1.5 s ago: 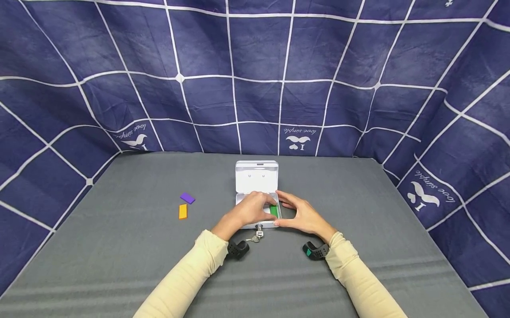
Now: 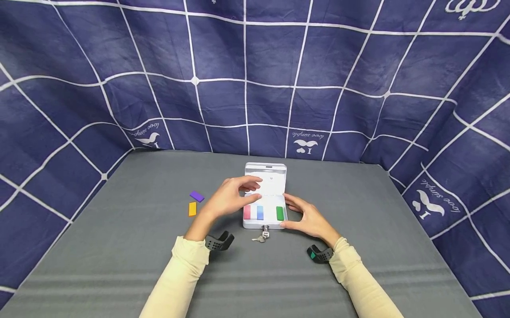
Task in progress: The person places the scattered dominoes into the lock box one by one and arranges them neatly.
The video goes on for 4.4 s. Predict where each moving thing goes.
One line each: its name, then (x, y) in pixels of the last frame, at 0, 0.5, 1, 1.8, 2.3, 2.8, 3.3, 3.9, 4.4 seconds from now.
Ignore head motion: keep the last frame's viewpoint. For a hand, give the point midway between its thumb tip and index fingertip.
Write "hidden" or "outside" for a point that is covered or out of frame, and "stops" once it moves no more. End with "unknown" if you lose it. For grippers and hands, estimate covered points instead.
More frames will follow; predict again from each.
left hand: (258, 190) (245, 185) (232, 182) (209, 181) (198, 184) (196, 188) (194, 191) stops

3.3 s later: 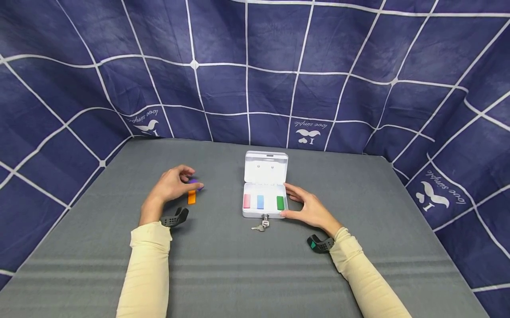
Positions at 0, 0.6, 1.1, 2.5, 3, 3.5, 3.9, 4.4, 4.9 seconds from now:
purple domino: (196, 184) (196, 184) (196, 183) (197, 183) (196, 183) (195, 179) (193, 178) (193, 172) (196, 170)

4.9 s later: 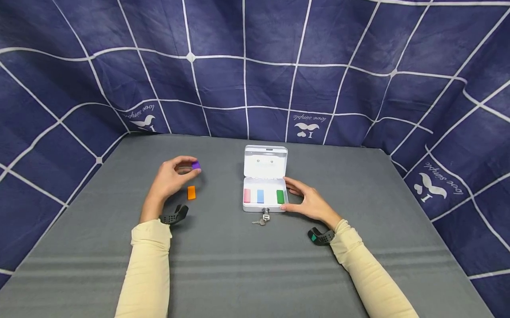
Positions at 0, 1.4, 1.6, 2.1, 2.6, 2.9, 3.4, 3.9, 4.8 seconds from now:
purple domino: (196, 165) (217, 161) (221, 162) (235, 166) (246, 169) (254, 174) (262, 181) (266, 188) (273, 193)
left hand: (193, 166) (214, 163) (219, 164) (233, 168) (244, 171) (253, 176) (261, 184) (266, 191) (273, 195)

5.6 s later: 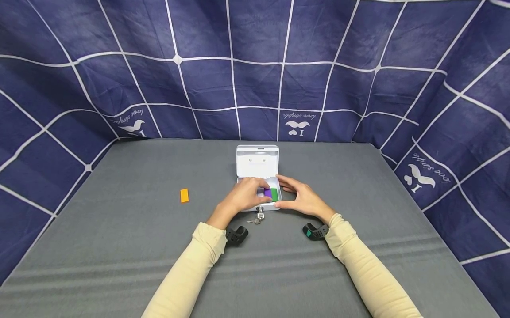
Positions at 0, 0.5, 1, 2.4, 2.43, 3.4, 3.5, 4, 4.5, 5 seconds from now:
left hand: (268, 197) (267, 197) (267, 197) (252, 179) (251, 178) (220, 175) (214, 175) (188, 179) (180, 193) (182, 198)

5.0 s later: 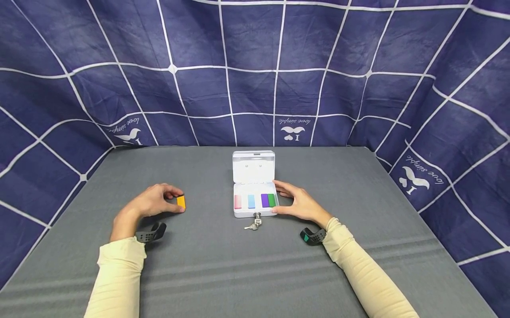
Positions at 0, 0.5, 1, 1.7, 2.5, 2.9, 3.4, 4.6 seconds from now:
orange domino: (181, 202) (183, 201) (191, 196) (209, 190) (233, 185) (243, 188) (252, 192) (258, 199)
left hand: (178, 205) (179, 205) (188, 200) (205, 194) (230, 188) (241, 191) (251, 195) (257, 203)

